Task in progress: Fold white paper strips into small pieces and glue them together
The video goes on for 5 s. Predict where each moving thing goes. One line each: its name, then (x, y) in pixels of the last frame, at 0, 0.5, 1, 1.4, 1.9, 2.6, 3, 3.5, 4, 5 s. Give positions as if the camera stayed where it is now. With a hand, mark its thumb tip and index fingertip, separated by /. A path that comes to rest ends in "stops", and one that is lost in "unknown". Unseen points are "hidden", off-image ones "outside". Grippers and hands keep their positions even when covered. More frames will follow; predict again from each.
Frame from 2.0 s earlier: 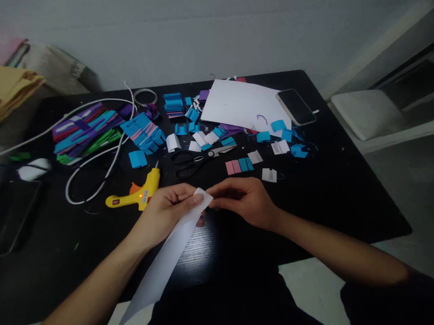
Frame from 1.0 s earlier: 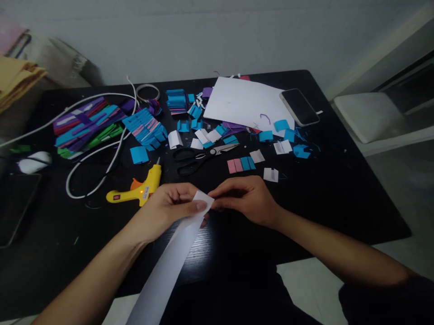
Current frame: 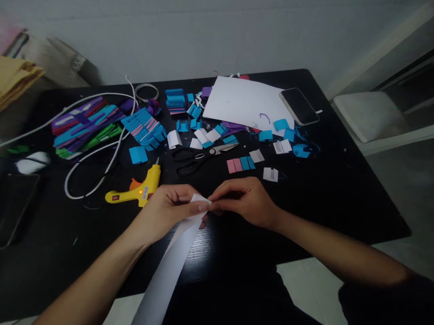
left hand: (211, 205)/(206, 211) (211, 207)/(205, 213) (210, 201)/(205, 207) (204, 191)/(206, 204) (203, 188)/(203, 200) (215, 200)/(204, 214) (190, 192)/(184, 203) (197, 190)/(188, 203) (209, 195)/(205, 209) (207, 207)/(212, 194)
right hand: (209, 211)/(210, 201) (212, 216)/(211, 205) (210, 203)/(211, 203) (209, 203)/(212, 200) (210, 200)/(214, 197) (205, 200)/(211, 197) (239, 149)/(240, 155) (212, 205)/(207, 188) (208, 207)/(210, 188) (210, 202)/(211, 201)

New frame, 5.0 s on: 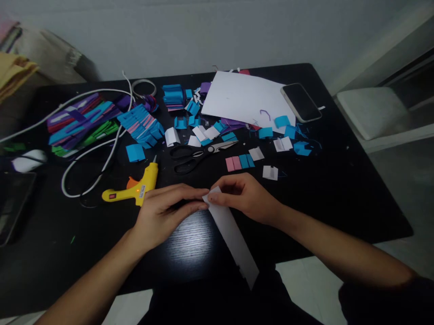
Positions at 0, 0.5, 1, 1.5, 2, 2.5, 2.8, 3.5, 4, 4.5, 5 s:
left hand: (205, 206)/(210, 193) (206, 208)/(212, 196) (206, 207)/(210, 197) (204, 196)/(200, 207) (199, 190)/(198, 198) (208, 193)/(204, 197) (175, 182)/(174, 189) (188, 207)/(184, 213) (192, 214)/(200, 206) (200, 222)/(209, 210) (209, 224)/(209, 209)
right hand: (207, 201)/(208, 200) (207, 207)/(208, 203) (206, 207)/(207, 202) (203, 205)/(206, 202) (203, 193)/(210, 198) (196, 207)/(207, 211) (212, 205)/(215, 206) (224, 209)/(226, 211) (230, 206)/(219, 206) (228, 209)/(216, 211) (240, 207)/(227, 202)

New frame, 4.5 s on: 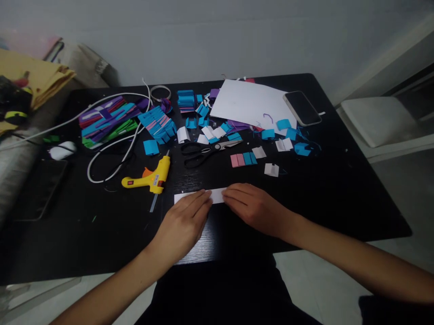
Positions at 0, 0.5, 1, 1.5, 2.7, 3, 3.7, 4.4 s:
left hand: (206, 210)/(214, 201) (214, 214)/(214, 200) (210, 216)/(203, 191) (201, 218)/(192, 194) (199, 217)/(196, 194) (199, 216)/(196, 193) (202, 208)/(198, 194) (198, 216)/(194, 192)
right hand: (231, 200)/(220, 202) (242, 199)/(231, 194) (247, 198)/(236, 193) (202, 215)/(200, 199) (212, 187)/(218, 196) (235, 185)/(241, 194) (220, 193)/(224, 198) (220, 194)/(224, 198)

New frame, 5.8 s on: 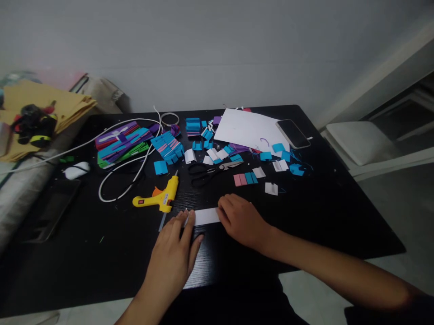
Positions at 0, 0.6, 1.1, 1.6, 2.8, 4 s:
left hand: (200, 234)/(195, 212) (200, 234)/(196, 213) (210, 224)/(207, 210) (232, 208)/(220, 215) (233, 213)/(223, 201) (231, 204)/(227, 209)
right hand: (219, 207)/(220, 214) (243, 204)/(244, 211) (246, 210)/(244, 202) (233, 196)/(235, 188) (232, 205)/(226, 188) (234, 194)/(236, 192)

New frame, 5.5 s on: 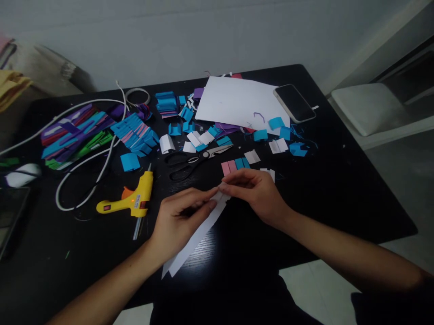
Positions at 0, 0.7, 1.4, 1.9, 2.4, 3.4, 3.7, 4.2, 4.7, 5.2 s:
left hand: (214, 204)/(220, 191) (216, 200)/(212, 204) (214, 199)/(211, 208) (210, 192)/(209, 201) (204, 195)/(195, 209) (189, 238)/(183, 243) (179, 252)/(181, 246) (206, 226)/(208, 231) (216, 205)/(211, 208) (216, 205)/(208, 217)
right hand: (220, 190)/(223, 180) (215, 197)/(222, 186) (215, 196)/(218, 182) (210, 205)/(206, 202) (206, 216)/(213, 217) (226, 237)/(216, 246) (220, 219)/(213, 220) (202, 214)/(205, 202) (210, 202)/(216, 174) (208, 193)/(215, 186)

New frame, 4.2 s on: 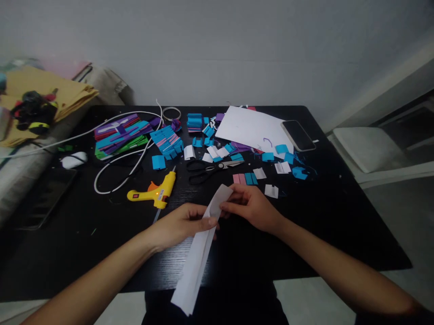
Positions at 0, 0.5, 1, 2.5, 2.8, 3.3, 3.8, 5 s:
left hand: (220, 220)/(218, 229) (227, 207)/(221, 211) (228, 206)/(218, 218) (223, 205)/(218, 216) (223, 206)/(215, 218) (222, 205)/(218, 214) (223, 202)/(216, 212) (219, 203)/(214, 211)
right hand: (217, 210)/(219, 202) (224, 202)/(230, 181) (224, 193)/(229, 191) (222, 201)/(225, 194) (220, 203)/(224, 199) (221, 203)/(223, 200) (221, 205)/(220, 202) (221, 210)/(220, 205)

